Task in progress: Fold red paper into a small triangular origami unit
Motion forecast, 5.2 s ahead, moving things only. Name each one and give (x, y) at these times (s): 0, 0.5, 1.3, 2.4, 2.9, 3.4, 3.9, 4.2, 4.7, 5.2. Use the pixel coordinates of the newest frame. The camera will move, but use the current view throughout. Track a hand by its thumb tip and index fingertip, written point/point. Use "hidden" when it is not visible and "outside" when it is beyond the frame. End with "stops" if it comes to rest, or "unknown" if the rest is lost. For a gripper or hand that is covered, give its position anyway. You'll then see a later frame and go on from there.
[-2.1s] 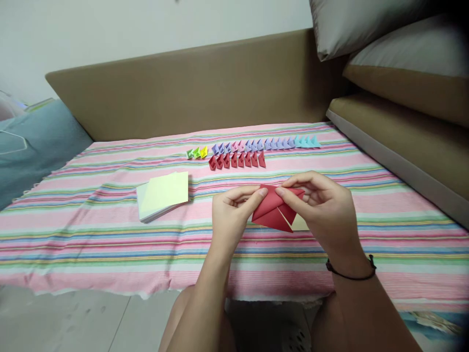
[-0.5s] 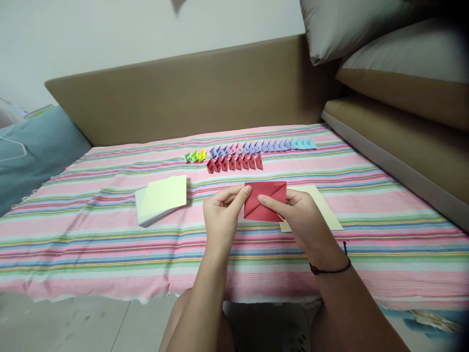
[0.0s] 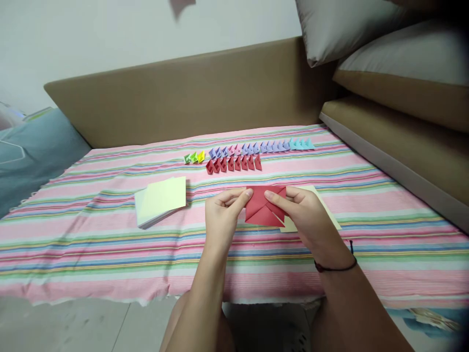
red folded origami paper: (265, 205) (262, 207) (238, 186) (251, 187) (246, 187) (239, 187) (260, 182) (270, 188) (267, 202) (268, 202)
left hand: (252, 191)/(251, 190) (250, 191)/(251, 191) (222, 183)/(221, 183) (233, 186)/(233, 186) (228, 184)/(228, 185) (223, 184)/(223, 185) (244, 187)/(244, 190) (265, 201)/(260, 194) (263, 207)/(259, 201) (271, 208)/(263, 193)
right hand: (267, 192)/(268, 202) (277, 185)/(275, 198) (244, 204)/(240, 198) (242, 198)/(240, 198) (236, 204)/(235, 207) (231, 213)/(231, 207) (260, 189)/(256, 183) (271, 192)/(267, 188) (271, 206)/(269, 209) (272, 206)/(270, 208)

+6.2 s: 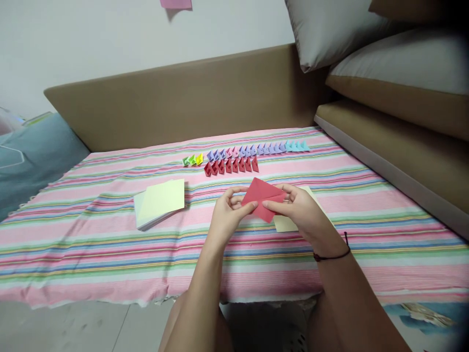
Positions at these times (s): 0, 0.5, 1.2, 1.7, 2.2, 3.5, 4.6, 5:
red folded origami paper: (262, 198) (253, 208) (252, 200) (255, 205) (256, 205) (251, 206) stops
left hand: (260, 202)/(250, 190) (251, 195)/(247, 188) (253, 196)/(252, 189) (257, 199)/(258, 187) (259, 196)/(254, 184) (246, 190)/(246, 192) stops
right hand: (262, 203)/(264, 192) (264, 201)/(260, 194) (269, 202)/(265, 199) (268, 197)/(271, 199) (266, 196)/(272, 198) (252, 201)/(258, 211) (261, 196)/(264, 202) (268, 189)/(265, 202)

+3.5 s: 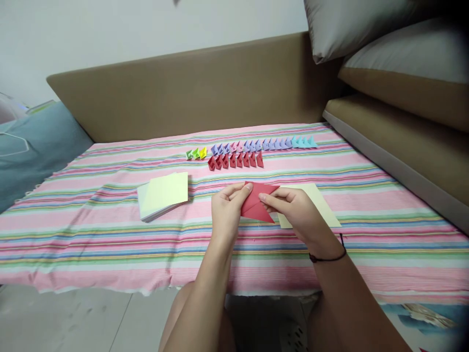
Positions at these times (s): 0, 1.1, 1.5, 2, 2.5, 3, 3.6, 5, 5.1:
left hand: (253, 184)/(253, 186) (255, 186)/(253, 185) (253, 185)/(253, 185) (252, 184)/(251, 186) (265, 196)/(257, 189) (271, 207)/(265, 201) (267, 207)/(263, 200) (269, 207)/(259, 195) (268, 203)/(258, 190)
right hand: (259, 196)/(264, 206) (268, 190)/(270, 197) (276, 183)/(272, 197) (265, 191)/(266, 200) (264, 191)/(266, 199) (266, 205)/(268, 209) (271, 204)/(271, 207) (263, 199)/(262, 191) (266, 194)/(265, 189)

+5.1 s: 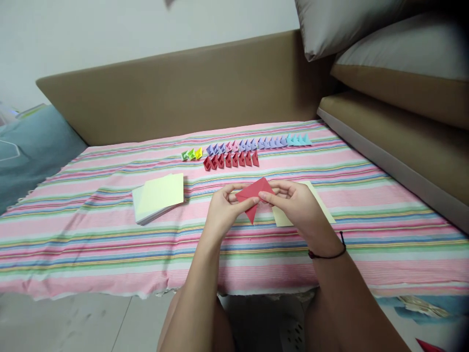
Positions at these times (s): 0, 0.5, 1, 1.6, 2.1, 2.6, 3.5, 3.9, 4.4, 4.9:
red folded origami paper: (254, 197) (260, 190) (262, 178) (262, 188) (261, 188) (256, 189) (254, 198) (254, 198) (254, 200) (250, 194)
left hand: (261, 202)/(252, 190) (254, 190)/(250, 184) (252, 185)/(251, 180) (255, 193)/(250, 173) (254, 192)/(255, 188) (259, 195)/(257, 182) (257, 190)/(254, 187) (257, 191)/(255, 187) (256, 190)/(255, 190) (247, 185)/(247, 186)
right hand: (259, 193)/(258, 188) (264, 190)/(261, 190) (265, 184)/(263, 177) (274, 189)/(271, 187) (276, 198)/(273, 198) (267, 191)/(273, 190) (261, 197)/(268, 198) (261, 195)/(268, 197) (260, 196)/(268, 200) (252, 198)/(253, 204)

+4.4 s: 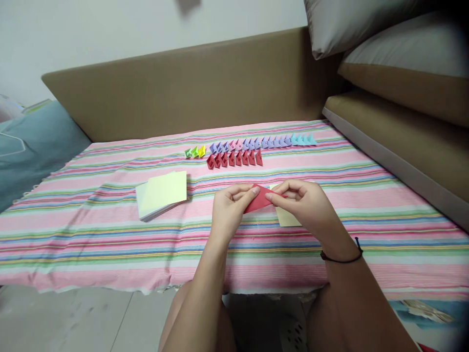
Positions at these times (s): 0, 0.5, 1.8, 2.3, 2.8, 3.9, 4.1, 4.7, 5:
red folded origami paper: (259, 198) (254, 193) (254, 192) (253, 192) (264, 192) (266, 199) (266, 198) (261, 216) (260, 219)
left hand: (261, 189)/(260, 189) (252, 184)/(252, 185) (251, 184)/(249, 183) (249, 182)/(249, 184) (257, 190)/(255, 193) (264, 201)/(263, 195) (263, 199)/(263, 192) (267, 202)/(262, 209) (267, 201)/(264, 206)
right hand: (265, 195)/(272, 199) (257, 197)/(257, 203) (270, 186)/(279, 201) (274, 180)/(271, 190) (266, 188)/(266, 184) (268, 196)/(267, 190) (268, 196)/(272, 190) (261, 211)/(272, 200) (261, 214)/(271, 202)

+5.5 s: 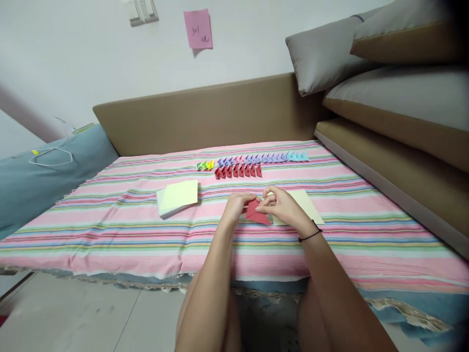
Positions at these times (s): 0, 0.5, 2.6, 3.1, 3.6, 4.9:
red folded origami paper: (256, 212) (265, 196) (262, 195) (262, 195) (265, 196) (269, 201)
left hand: (258, 195)/(261, 202) (264, 192)/(263, 193) (265, 191)/(262, 197) (265, 191)/(262, 197) (266, 192)/(263, 198) (271, 196)/(263, 188)
right hand: (257, 210)/(264, 198) (266, 193)/(275, 187) unknown

